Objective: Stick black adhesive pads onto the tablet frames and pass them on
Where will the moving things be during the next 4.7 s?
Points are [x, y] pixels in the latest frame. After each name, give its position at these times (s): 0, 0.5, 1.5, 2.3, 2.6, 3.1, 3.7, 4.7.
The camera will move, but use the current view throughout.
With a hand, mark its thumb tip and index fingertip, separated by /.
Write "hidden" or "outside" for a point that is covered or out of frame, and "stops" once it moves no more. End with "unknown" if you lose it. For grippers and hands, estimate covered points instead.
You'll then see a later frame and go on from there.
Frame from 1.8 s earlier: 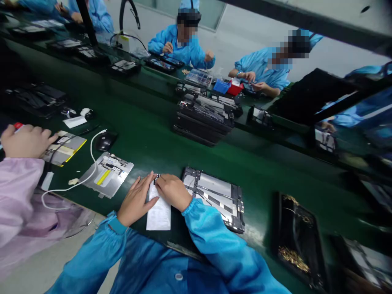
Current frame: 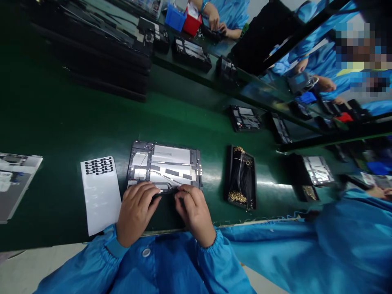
left hand: [158, 196]/[160, 191] [156, 196]/[158, 188] [153, 197]/[159, 194] [155, 197]/[159, 195] [156, 198]/[159, 193] [100, 191]/[86, 166] [100, 192]/[89, 167] [166, 194]/[165, 194]
right hand: [179, 197]/[174, 196] [166, 198]/[162, 198] [165, 198]/[160, 197] [165, 196]/[162, 195] [164, 204]/[159, 194] [119, 191]/[117, 189] [134, 181]/[133, 186] [176, 197]/[172, 196]

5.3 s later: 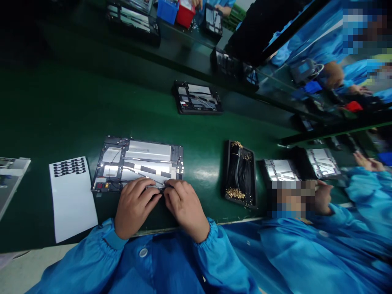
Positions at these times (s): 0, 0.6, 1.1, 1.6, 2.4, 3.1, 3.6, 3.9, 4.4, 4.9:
black tablet frame with silver panel: [140, 165] [140, 165] [140, 165] [140, 165] [140, 165] [141, 167] [150, 134] stops
black tablet frame with silver panel: [198, 98] [198, 98] [198, 98] [198, 98] [198, 98] [198, 98] [198, 98] [142, 74] [141, 67] [160, 202]
left hand: [158, 194]/[158, 194] [158, 194]/[161, 193] [159, 193]/[162, 193] [160, 194]/[162, 193] [160, 191]/[159, 189] [127, 193]/[93, 163] [134, 155]/[111, 129] [116, 98]/[108, 90] [98, 83]/[97, 84] [113, 227]/[111, 210]
right hand: [165, 194]/[163, 194] [170, 195]/[165, 193] [170, 194]/[167, 194] [169, 194]/[167, 194] [170, 195]/[166, 193] [170, 195]/[174, 176] [173, 161]/[181, 141] [173, 87]/[176, 87] [180, 85]/[177, 91] [196, 204]/[191, 195]

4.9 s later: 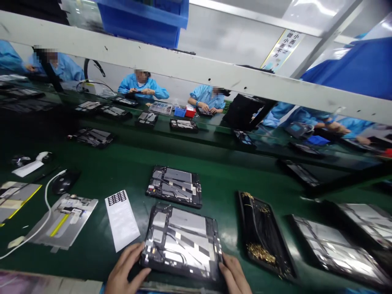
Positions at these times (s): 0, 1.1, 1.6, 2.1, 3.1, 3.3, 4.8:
black tablet frame with silver panel: [183, 241] [182, 219] stops
white sheet of black adhesive pads: [122, 220] [117, 238] [122, 229] [126, 226] stops
left hand: [143, 265]/[144, 246] [125, 252]/[125, 227] [125, 248]/[126, 223] [171, 249]/[175, 246] [170, 246]/[172, 244] [171, 247]/[174, 245] [170, 249]/[171, 243]
right hand: [219, 258]/[213, 249] [128, 215]/[129, 216] [152, 204]/[151, 209] [187, 254]/[182, 254] [180, 247]/[176, 249] [179, 247]/[176, 249] [188, 258]/[184, 252]

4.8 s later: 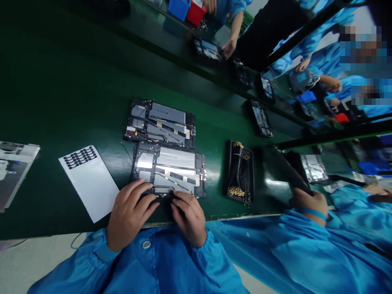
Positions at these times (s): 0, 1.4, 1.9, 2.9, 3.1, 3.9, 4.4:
white sheet of black adhesive pads: [89, 182] [97, 194] [90, 189] [86, 184] stops
left hand: [154, 201]/[155, 196] [101, 200]/[96, 181] [98, 201]/[97, 186] [186, 197]/[188, 197] [189, 197]/[190, 198] stops
right hand: [173, 206]/[170, 203] [91, 169]/[93, 169] [190, 181]/[188, 187] [194, 199]/[189, 198] [194, 200]/[191, 198] [198, 199]/[195, 198] [198, 200]/[194, 196]

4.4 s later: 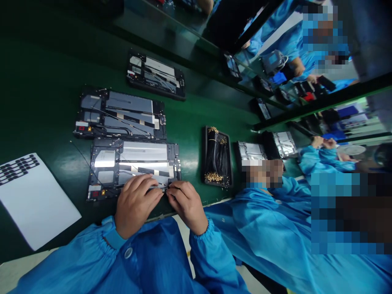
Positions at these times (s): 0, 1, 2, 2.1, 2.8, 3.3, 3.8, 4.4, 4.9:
black tablet frame with silver panel: [134, 168] [134, 168] [121, 180] [116, 160] [106, 119] stops
black tablet frame with silver panel: [156, 74] [156, 74] [156, 74] [156, 74] [99, 60] [90, 45] [137, 192] [131, 184] [131, 184]
white sheet of black adhesive pads: [35, 199] [35, 199] [35, 199] [35, 199] [35, 199] [35, 199] [35, 199] [44, 215] [35, 209]
left hand: [161, 193]/[161, 193] [154, 198]/[160, 192] [71, 210]/[31, 178] [69, 197]/[30, 160] [39, 33]/[38, 35] outside [57, 227]/[60, 203] [44, 213]/outside [35, 220]/[6, 197]
right hand: [170, 195]/[165, 193] [163, 203]/[159, 192] [169, 182]/[170, 167] [166, 170]/[168, 154] [134, 67]/[138, 70] [161, 84]/[160, 83] [169, 186]/[170, 175] [13, 189]/[22, 188] [108, 198]/[109, 204]

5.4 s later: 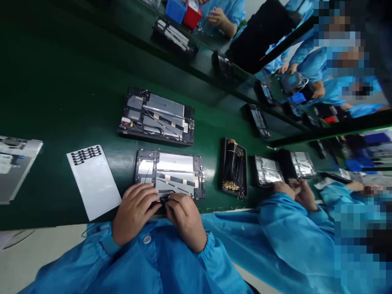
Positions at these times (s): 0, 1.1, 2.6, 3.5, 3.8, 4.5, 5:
white sheet of black adhesive pads: [94, 181] [94, 181] [94, 192] [90, 176] stops
left hand: [158, 203]/[160, 200] [162, 200]/[163, 202] [95, 185]/[54, 159] unknown
right hand: [168, 206]/[164, 205] [172, 205]/[168, 202] [80, 172]/[82, 171] [201, 203]/[198, 203] [195, 202]/[191, 201] [193, 202]/[188, 199] [197, 202]/[194, 200]

